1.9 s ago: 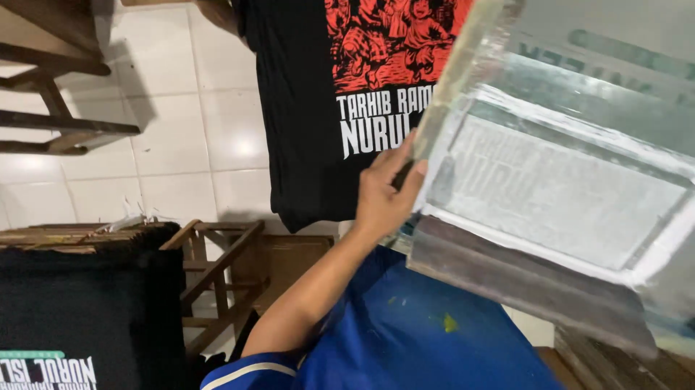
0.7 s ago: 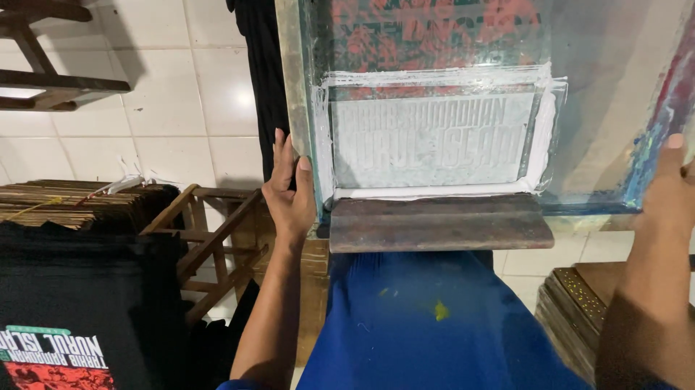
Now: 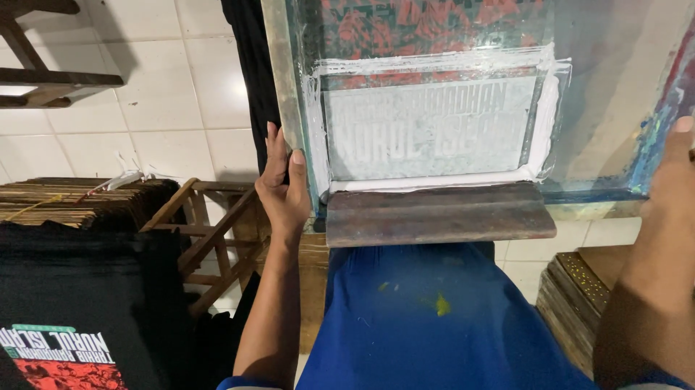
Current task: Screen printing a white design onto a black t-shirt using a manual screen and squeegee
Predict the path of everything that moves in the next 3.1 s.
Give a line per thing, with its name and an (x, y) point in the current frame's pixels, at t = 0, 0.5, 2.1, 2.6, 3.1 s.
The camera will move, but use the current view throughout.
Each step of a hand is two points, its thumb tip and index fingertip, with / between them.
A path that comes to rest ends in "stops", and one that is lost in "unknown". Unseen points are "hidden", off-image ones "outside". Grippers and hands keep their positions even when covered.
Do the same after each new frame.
right hand: (685, 118)/(687, 141) (689, 119)/(672, 138) unknown

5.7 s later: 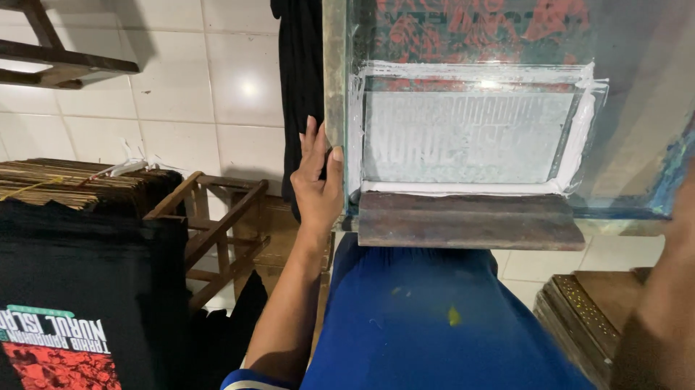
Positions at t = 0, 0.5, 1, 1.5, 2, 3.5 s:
screen printing frame: (514, 108) (516, 117) (516, 110) (521, 95) (506, 104) (526, 104)
wooden squeegee: (469, 221) (480, 198) (477, 192) (483, 117) (485, 133) (465, 220)

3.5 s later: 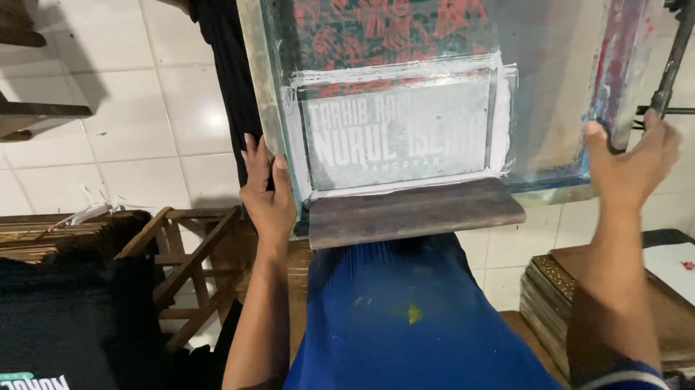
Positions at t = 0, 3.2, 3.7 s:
screen printing frame: (451, 100) (518, 111) (489, 98)
wooden squeegee: (415, 213) (471, 232) (457, 214)
left hand: (281, 165)/(263, 139) (348, 162)/(333, 129) (327, 165)/(307, 141)
right hand: (590, 136)/(627, 124) (658, 153)/(645, 166) (646, 128)/(651, 142)

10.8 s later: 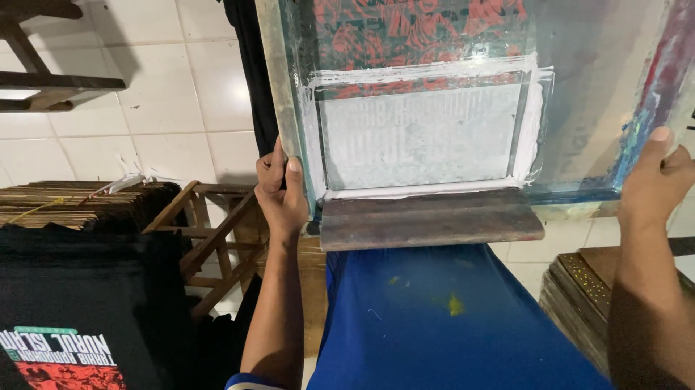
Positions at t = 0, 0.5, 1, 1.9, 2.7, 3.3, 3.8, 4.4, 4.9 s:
screen printing frame: (470, 105) (475, 100) (473, 102) (461, 118) (461, 94) (455, 100) (456, 113) (472, 107) (478, 93)
wooden squeegee: (430, 220) (430, 220) (430, 220) (447, 191) (447, 97) (450, 140) (440, 180) (428, 217) (430, 217)
right hand: (665, 131)/(659, 170) (660, 142)/(649, 158) (644, 140)/(659, 150) (431, 204)/(429, 184) (450, 117)/(421, 96) (438, 155)/(428, 136) (423, 186)/(414, 178) (570, 180)/(603, 153) (668, 126)/(678, 163)

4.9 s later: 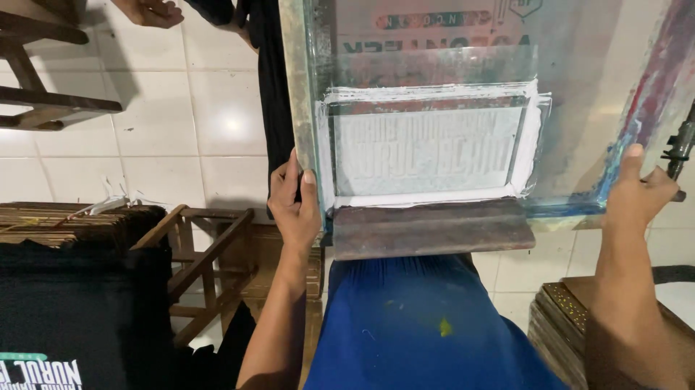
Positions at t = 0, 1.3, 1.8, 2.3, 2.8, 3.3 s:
screen printing frame: (478, 110) outside outside (528, 84) (495, 78) (492, 86)
wooden squeegee: (432, 229) outside (639, 351) (464, 205) (451, 198) (450, 197)
left hand: (308, 176)/(293, 152) outside (572, 183)/(578, 138) (341, 125)/(335, 98) (328, 131)/(315, 110) (330, 129)/(315, 108)

